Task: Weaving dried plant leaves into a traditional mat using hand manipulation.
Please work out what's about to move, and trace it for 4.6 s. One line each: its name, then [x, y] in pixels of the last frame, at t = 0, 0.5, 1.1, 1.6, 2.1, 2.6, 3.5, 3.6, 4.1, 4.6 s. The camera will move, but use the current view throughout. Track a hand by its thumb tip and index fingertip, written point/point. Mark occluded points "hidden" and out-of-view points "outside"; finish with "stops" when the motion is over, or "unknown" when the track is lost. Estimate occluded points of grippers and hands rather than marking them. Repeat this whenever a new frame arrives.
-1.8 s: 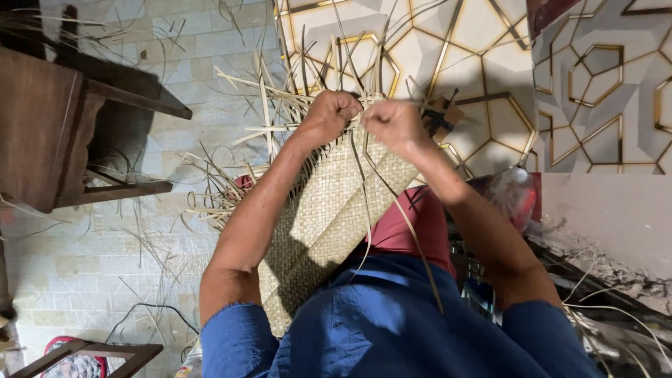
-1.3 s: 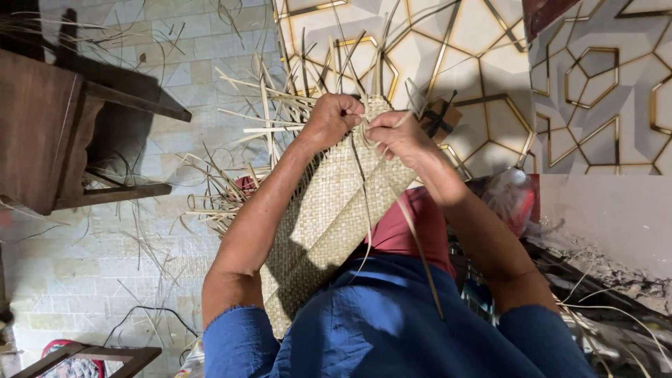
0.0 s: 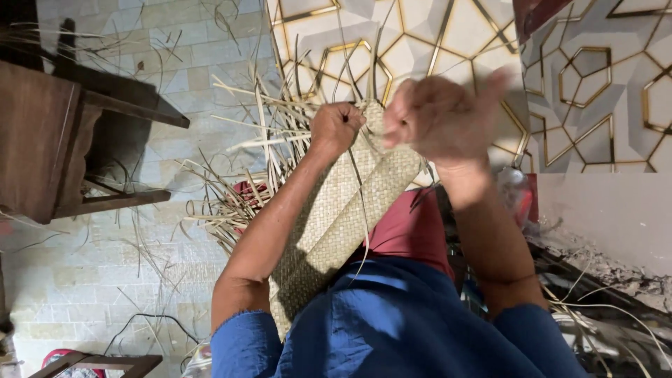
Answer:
left hand: [365, 116]/[362, 123] [367, 119]/[359, 111] [366, 118]/[370, 104] [366, 121]/[359, 119] [365, 114]/[366, 112] [365, 119]/[359, 102] [363, 140]/[368, 133] [357, 110]/[352, 109] [352, 115]/[354, 117] [356, 119]/[352, 126]
right hand: [507, 71]/[409, 109] [366, 121]/[362, 100] [370, 126]/[363, 104] [371, 121]/[362, 109] [389, 93]/[392, 62] [367, 124]/[360, 99] [369, 131]/[365, 122] [360, 140]/[365, 141] [373, 138]/[363, 133] [367, 96]/[361, 87]

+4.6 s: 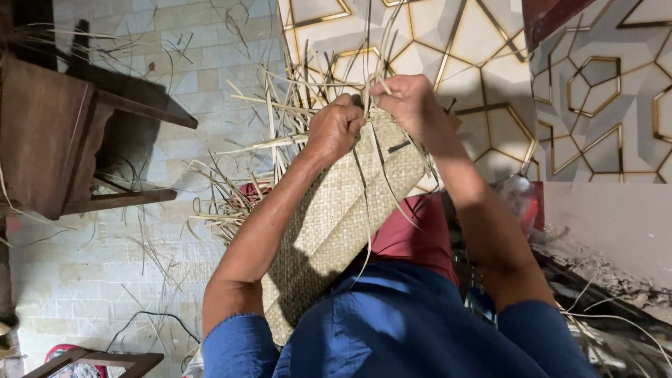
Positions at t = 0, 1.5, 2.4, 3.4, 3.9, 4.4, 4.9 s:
left hand: [363, 124]/[358, 130] [369, 115]/[357, 133] [370, 121]/[361, 117] [336, 153]/[338, 153] [361, 121]/[360, 120] [358, 117]/[362, 112] [351, 120]/[359, 120]
right hand: [374, 100]/[369, 92] [520, 21]/[430, 49] [367, 113]/[360, 118] [382, 117]/[381, 115] [388, 109]/[383, 98] [366, 97]/[358, 96] [365, 101]/[370, 95]

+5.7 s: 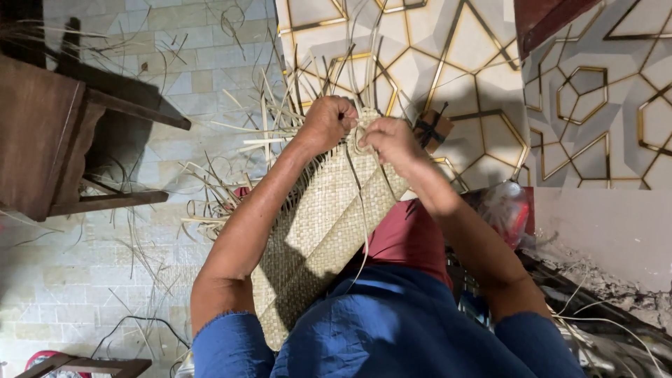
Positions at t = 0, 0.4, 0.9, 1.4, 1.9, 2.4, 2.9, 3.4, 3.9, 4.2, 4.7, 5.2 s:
woven leaf mat tied to a wooden slat: [321, 217] [322, 218] [321, 217] [325, 215] [328, 210] [317, 218] [317, 220] [321, 219] [319, 219] [268, 146] [230, 55] [361, 147]
left hand: [359, 123]/[357, 121] [356, 128]/[354, 124] [357, 121]/[358, 124] [364, 129]/[352, 123] [358, 139]/[341, 96] [365, 253]/[342, 217] [351, 263]/[336, 229] [355, 263]/[331, 223] [341, 270]/[319, 234] [302, 229]/[243, 207] [192, 223]/[197, 215] [283, 260]/[289, 228]
right hand: [366, 139]/[361, 138] [372, 102]/[364, 88] [364, 116]/[368, 119] [561, 103]/[526, 136] [370, 124]/[375, 114] [428, 104]/[434, 92] [377, 266]/[380, 287] unknown

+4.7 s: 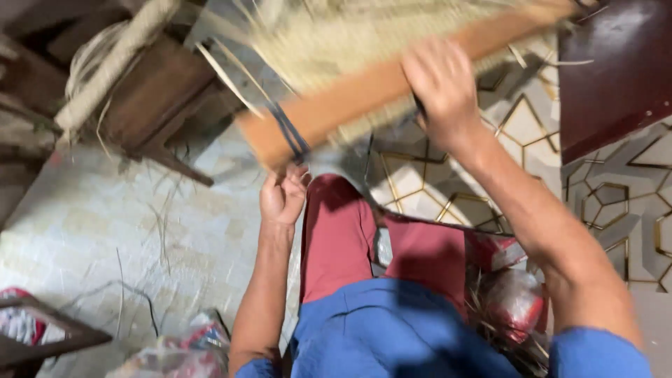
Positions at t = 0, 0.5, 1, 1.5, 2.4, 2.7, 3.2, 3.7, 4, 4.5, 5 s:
woven leaf mat tied to a wooden slat: [404, 37] [435, 152] [448, 156] stops
left hand: [281, 166]/[286, 164] [334, 228]/[346, 206] [356, 205]/[345, 217] [346, 211]/[345, 217] [353, 205]/[352, 206] [352, 205]/[351, 204] [355, 197]/[355, 199] [361, 199]/[359, 199] [361, 196]/[361, 197] [367, 200]/[364, 196] [371, 194]/[368, 194]
right hand: [430, 89]/[408, 57] [421, 195]/[413, 186] [436, 213]/[420, 201] [440, 209]/[425, 202] [443, 209]/[424, 197] [378, 205]/[370, 197] [362, 194]/[361, 198] [373, 196]/[366, 194] [368, 198]/[366, 198] [378, 199]/[372, 195] [370, 194]/[368, 192]

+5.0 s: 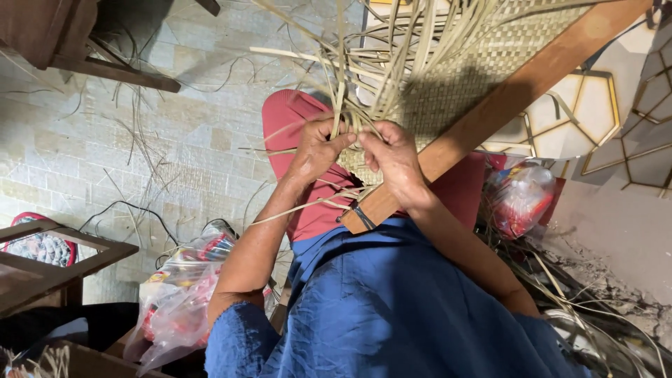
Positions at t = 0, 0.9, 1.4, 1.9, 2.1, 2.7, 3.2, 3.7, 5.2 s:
woven leaf mat tied to a wooden slat: [478, 71] [477, 73] [479, 74] [481, 76] [471, 75] [467, 75] [475, 77] [475, 88] hidden
left hand: [361, 135]/[356, 136] [366, 135]/[363, 131] [367, 137]/[358, 140] [360, 119]/[353, 130] [317, 100]/[334, 129] [332, 125]/[331, 130] [232, 139]/[234, 140] [273, 170]/[282, 174] [317, 178]/[321, 174]
right hand: [360, 135]/[358, 129] [369, 141]/[372, 143] [492, 121]/[487, 119] [368, 173]/[366, 154] [367, 185]/[365, 177] [380, 214]/[372, 189] [398, 196]/[387, 180] [398, 194]/[386, 181] [527, 85]/[525, 13]

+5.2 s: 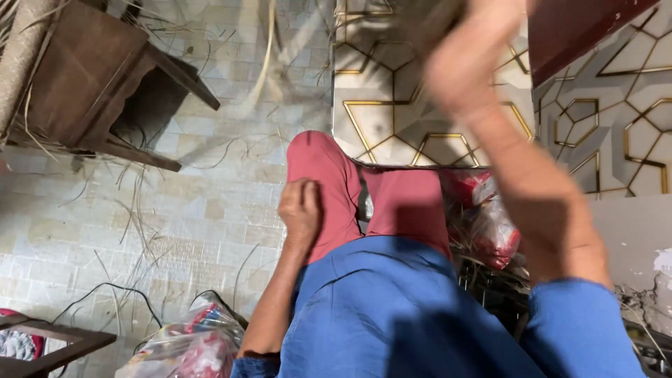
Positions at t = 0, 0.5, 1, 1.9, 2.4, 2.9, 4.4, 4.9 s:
woven leaf mat tied to a wooden slat: hidden [348, 90] [361, 163] [371, 170] [371, 162] [368, 165] [367, 162] [377, 159]
left hand: [309, 186]/[312, 184] [386, 249]/[385, 236] [386, 186]/[383, 165] [415, 79]/[416, 76] [418, 89]/[422, 94] [419, 93]/[417, 92] [412, 78]/[416, 78] [424, 94]/[421, 92]
right hand: [421, 51]/[404, 9] [463, 49]/[480, 33] [417, 178]/[410, 149] [426, 105]/[425, 95] [428, 104]/[437, 84] [426, 105]/[436, 87] [421, 96]/[422, 90] [425, 91]/[425, 88]

